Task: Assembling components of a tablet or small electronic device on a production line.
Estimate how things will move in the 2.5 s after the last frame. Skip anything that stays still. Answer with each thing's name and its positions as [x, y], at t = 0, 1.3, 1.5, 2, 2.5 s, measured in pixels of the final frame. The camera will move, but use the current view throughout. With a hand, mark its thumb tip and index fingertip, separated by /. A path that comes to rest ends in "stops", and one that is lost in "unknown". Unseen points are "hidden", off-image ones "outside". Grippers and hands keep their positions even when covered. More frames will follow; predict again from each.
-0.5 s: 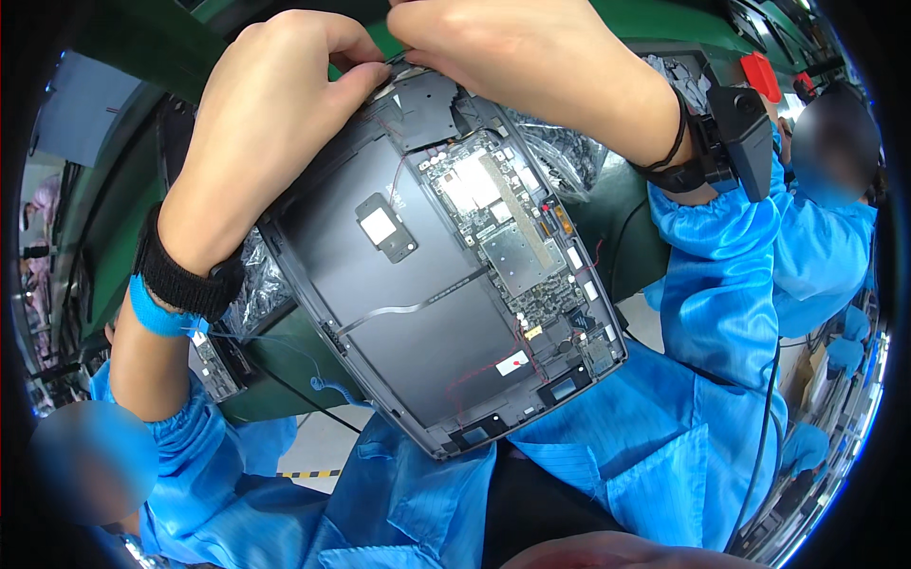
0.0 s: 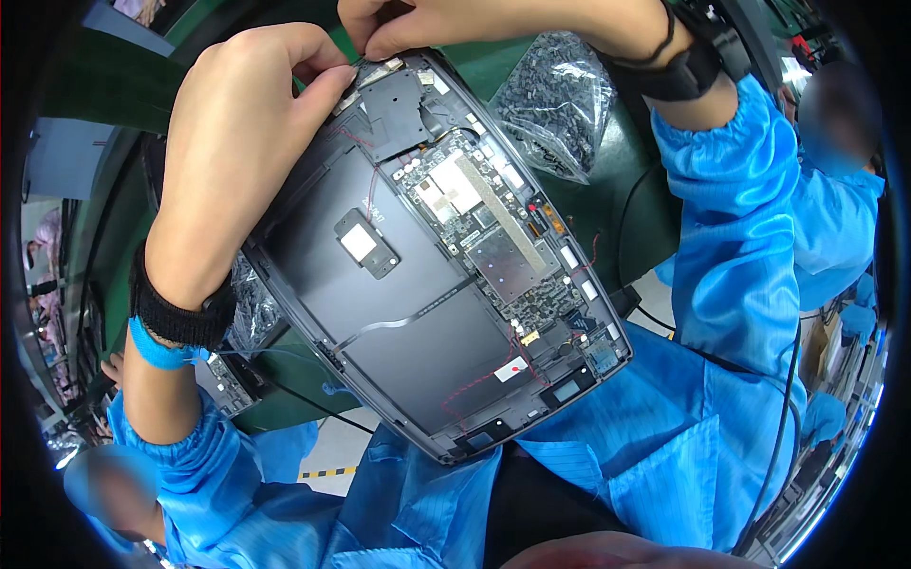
dark gray plastic cover piece: [397, 112] [365, 95] [365, 89] [387, 67] [402, 76]
thin black cable: [359, 63] [331, 70] [339, 61] [357, 62] [366, 76]
left hand: [337, 75]/[325, 68] [309, 77]/[305, 65] [317, 69]/[313, 55] [336, 72]/[324, 62] [347, 83]/[343, 77]
right hand: [399, 34]/[392, 38] [452, 148]/[401, 103] [461, 130]/[402, 88] [468, 97]/[461, 79] [475, 122]/[421, 84]

